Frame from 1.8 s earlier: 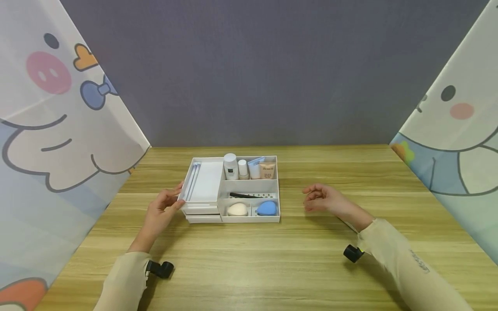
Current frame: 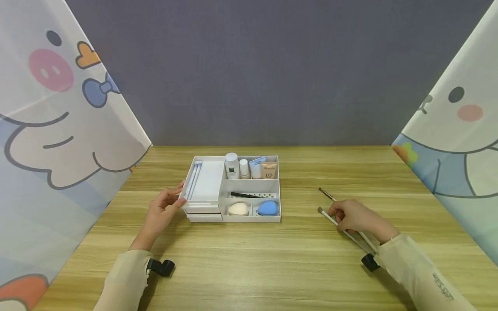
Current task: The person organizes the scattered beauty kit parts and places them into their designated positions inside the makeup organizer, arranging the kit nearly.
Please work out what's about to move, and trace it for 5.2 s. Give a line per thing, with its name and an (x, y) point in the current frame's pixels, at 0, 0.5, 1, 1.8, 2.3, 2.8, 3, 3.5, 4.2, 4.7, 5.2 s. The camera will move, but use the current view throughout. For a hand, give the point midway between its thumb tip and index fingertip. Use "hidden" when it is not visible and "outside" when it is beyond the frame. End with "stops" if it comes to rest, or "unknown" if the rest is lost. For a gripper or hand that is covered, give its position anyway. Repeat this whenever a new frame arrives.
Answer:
white makeup brush with gray bristles: (342, 230) (342, 230) (330, 225) (302, 213) (280, 204) (262, 188) (256, 183) (240, 170) (216, 166) (206, 167) (203, 172)
right hand: (337, 227) (336, 227) (324, 219) (299, 202) (277, 190) (261, 177) (255, 171) (239, 161) (217, 157) (205, 160) (203, 165)

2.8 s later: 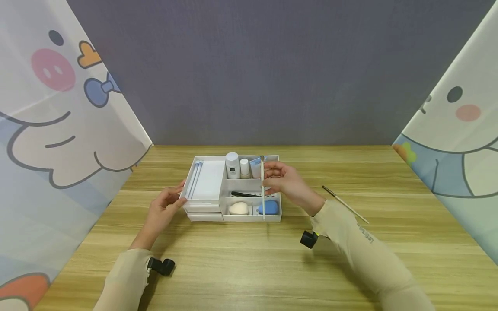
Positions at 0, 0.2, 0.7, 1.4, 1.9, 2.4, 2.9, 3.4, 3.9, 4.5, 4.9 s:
white makeup brush with gray bristles: (263, 187) (256, 183) (241, 170) (217, 166) (207, 167) (204, 172) (198, 178) stops
right hand: (261, 177) (255, 171) (240, 160) (218, 156) (206, 160) (204, 164) (203, 166) (201, 166) (211, 172) (232, 178) (252, 178)

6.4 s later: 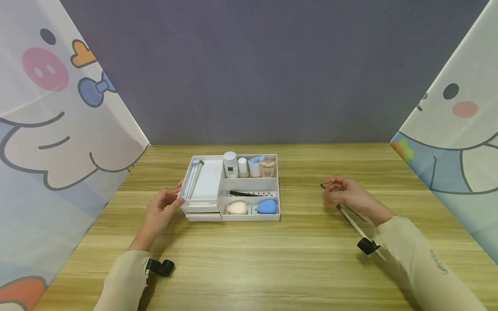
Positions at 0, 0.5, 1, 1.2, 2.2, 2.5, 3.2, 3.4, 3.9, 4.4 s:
white makeup brush with brown bristles: (360, 232) (360, 232) (360, 232) (360, 230) (363, 232) (358, 228) (342, 219) (337, 216) (317, 206) (302, 198)
right hand: (328, 192) (343, 202) (353, 220) (354, 226) (355, 229) (350, 223) (335, 207) (330, 203) (315, 196) (304, 188)

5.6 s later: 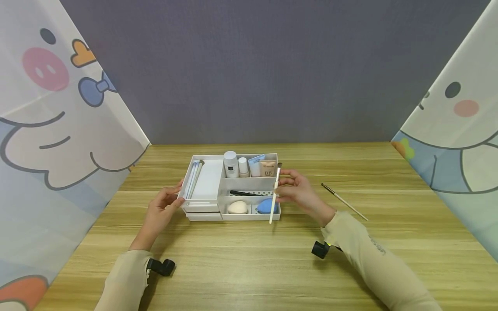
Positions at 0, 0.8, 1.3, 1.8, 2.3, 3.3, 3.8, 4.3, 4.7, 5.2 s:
white makeup brush with brown bristles: (275, 194) (255, 193) (241, 190) (227, 181) (217, 171) (203, 169) (203, 172) (200, 177) stops
right hand: (278, 184) (257, 184) (242, 178) (227, 168) (217, 158) (201, 161) (202, 165) (200, 166) (200, 163) (210, 158)

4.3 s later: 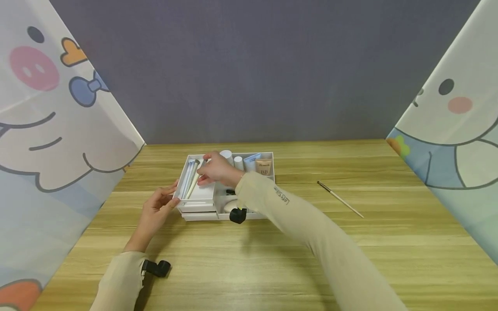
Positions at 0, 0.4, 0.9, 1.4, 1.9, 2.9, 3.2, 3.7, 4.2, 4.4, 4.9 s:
right hand: (195, 166) (195, 163) (205, 158) (226, 162) (251, 163) (305, 172) (324, 173) (339, 182) (339, 195) (340, 197) (341, 200)

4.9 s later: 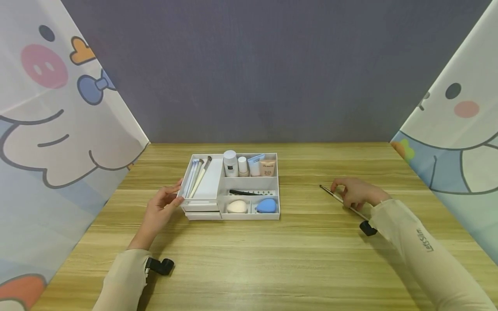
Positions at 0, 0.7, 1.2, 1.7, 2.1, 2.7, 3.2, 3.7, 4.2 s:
thin makeup brush with dark tip: (344, 202) (339, 196) (328, 188) (312, 175) (297, 168) (268, 164) (247, 165) (230, 162) (214, 164)
right hand: (344, 202) (338, 193) (328, 183) (313, 170) (298, 163) (267, 160) (245, 161) (228, 157) (209, 161)

